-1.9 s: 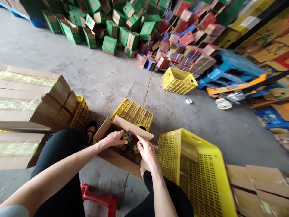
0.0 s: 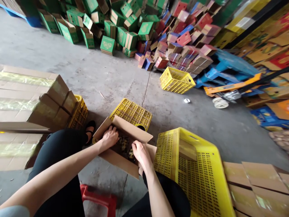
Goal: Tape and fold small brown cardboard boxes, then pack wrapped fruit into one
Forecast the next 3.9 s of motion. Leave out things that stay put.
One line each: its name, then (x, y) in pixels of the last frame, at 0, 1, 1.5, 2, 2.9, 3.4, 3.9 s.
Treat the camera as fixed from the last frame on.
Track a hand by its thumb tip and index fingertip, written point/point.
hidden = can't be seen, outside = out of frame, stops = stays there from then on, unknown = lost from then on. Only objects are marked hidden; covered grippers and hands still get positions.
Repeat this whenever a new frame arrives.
yellow fruit in patterned plastic wrap: hidden (133, 143) (135, 145) (134, 140) (133, 138) stops
left hand: (119, 138)/(117, 138) (134, 144)/(136, 139) (133, 147)/(136, 139) (129, 135)/(128, 133) (127, 131)/(124, 131) (127, 131)/(125, 131) (125, 126)/(129, 129)
right hand: (133, 144)/(131, 145) (140, 145)/(141, 134) (144, 141)/(142, 144) (144, 137)/(142, 139) stops

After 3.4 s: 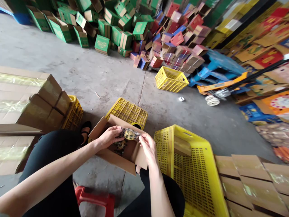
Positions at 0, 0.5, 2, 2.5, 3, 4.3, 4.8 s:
left hand: (123, 130)/(121, 129) (121, 125)/(125, 128) (126, 136)/(127, 130) (124, 131)/(122, 133) (124, 128)/(125, 130) (123, 125)/(126, 130) (126, 132)/(126, 131)
right hand: (139, 135)/(139, 136) (138, 136)/(137, 136) (139, 135)/(138, 135) (137, 135)/(137, 133) (135, 134)/(134, 137) (140, 133)/(136, 131) (136, 136)/(135, 132)

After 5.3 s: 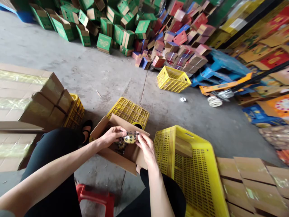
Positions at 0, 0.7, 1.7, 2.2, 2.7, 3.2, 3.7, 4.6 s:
yellow fruit in patterned plastic wrap: (131, 138) (130, 135) (130, 136) (131, 136) (128, 140) (129, 150) stops
yellow fruit in patterned plastic wrap: (121, 145) (121, 145) (121, 145) (121, 145) (121, 145) (121, 145) (123, 143) (132, 138)
left hand: (127, 133)/(125, 133) (127, 132)/(128, 133) (127, 136)/(127, 131) (127, 132)/(128, 128) (127, 137)/(128, 130) (125, 131)/(124, 129) (125, 131)/(124, 130) (129, 140)/(131, 132)
right hand: (138, 135)/(136, 132) (140, 134)/(138, 132) (140, 134)/(139, 129) (139, 135)/(139, 130) (133, 138)/(133, 132) (137, 148)/(131, 148) unknown

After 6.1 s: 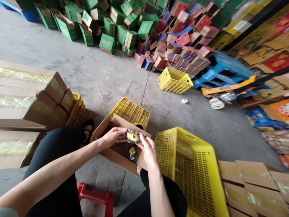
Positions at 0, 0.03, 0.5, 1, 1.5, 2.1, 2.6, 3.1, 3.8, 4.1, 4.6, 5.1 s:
left hand: (128, 129)/(130, 131) (128, 130)/(130, 131) (130, 137)/(131, 134) (129, 129)/(131, 131) (128, 136)/(128, 132) (129, 136)/(130, 131) (130, 134)/(130, 133) (129, 133)/(130, 132) (129, 133)/(129, 133) (128, 129)/(129, 132) (127, 129)/(128, 134) (128, 132)/(129, 131)
right hand: (141, 134)/(139, 134) (141, 134)/(139, 134) (141, 134)/(139, 134) (139, 137)/(138, 136) (144, 135)/(142, 130) (139, 136)/(139, 131) (140, 135)/(138, 134) (140, 135)/(139, 131) (145, 133)/(137, 134) (140, 134)/(137, 135) (140, 134)/(137, 134) (148, 132)/(142, 132)

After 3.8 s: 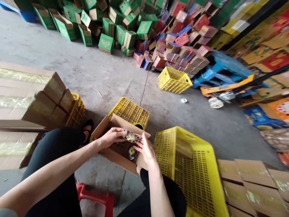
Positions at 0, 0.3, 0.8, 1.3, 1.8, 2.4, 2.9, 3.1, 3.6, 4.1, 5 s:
left hand: (128, 132)/(128, 133) (127, 129)/(128, 131) (127, 129)/(128, 133) (127, 132)/(128, 131) (128, 135)/(128, 131) (129, 134)/(129, 131) (130, 136)/(129, 132) (129, 135)/(130, 130) (129, 135)/(131, 131) (128, 133)/(130, 132) (128, 138)/(129, 126)
right hand: (144, 132)/(136, 133) (139, 134)/(136, 134) (140, 134)/(137, 134) (147, 132)/(141, 132) (138, 136)/(140, 130) (137, 137)/(139, 130) (139, 136)/(138, 132) stops

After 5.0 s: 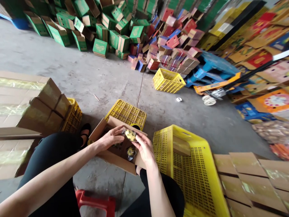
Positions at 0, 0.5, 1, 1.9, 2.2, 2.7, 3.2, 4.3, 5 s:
yellow fruit in patterned plastic wrap: (131, 135) (126, 139) (128, 138) (125, 145) stops
greenish fruit in patterned plastic wrap: hidden hidden hidden (117, 143) (125, 136) (128, 139) (128, 137) (128, 136) (128, 134)
left hand: (125, 138)/(126, 127) (124, 132)/(124, 128) (122, 128)/(123, 128) (119, 127)/(118, 126) (121, 127)/(123, 128) (125, 134)/(127, 131) (123, 130)/(123, 132) (125, 132)/(127, 130) (124, 132)/(125, 128)
right hand: (136, 135)/(135, 131) (135, 135)/(134, 131) (133, 137)/(132, 134) (120, 142)/(118, 144) (130, 137)/(130, 138) (136, 134)/(135, 133) (138, 132)/(136, 132) (130, 137)/(130, 133) (138, 133)/(137, 129)

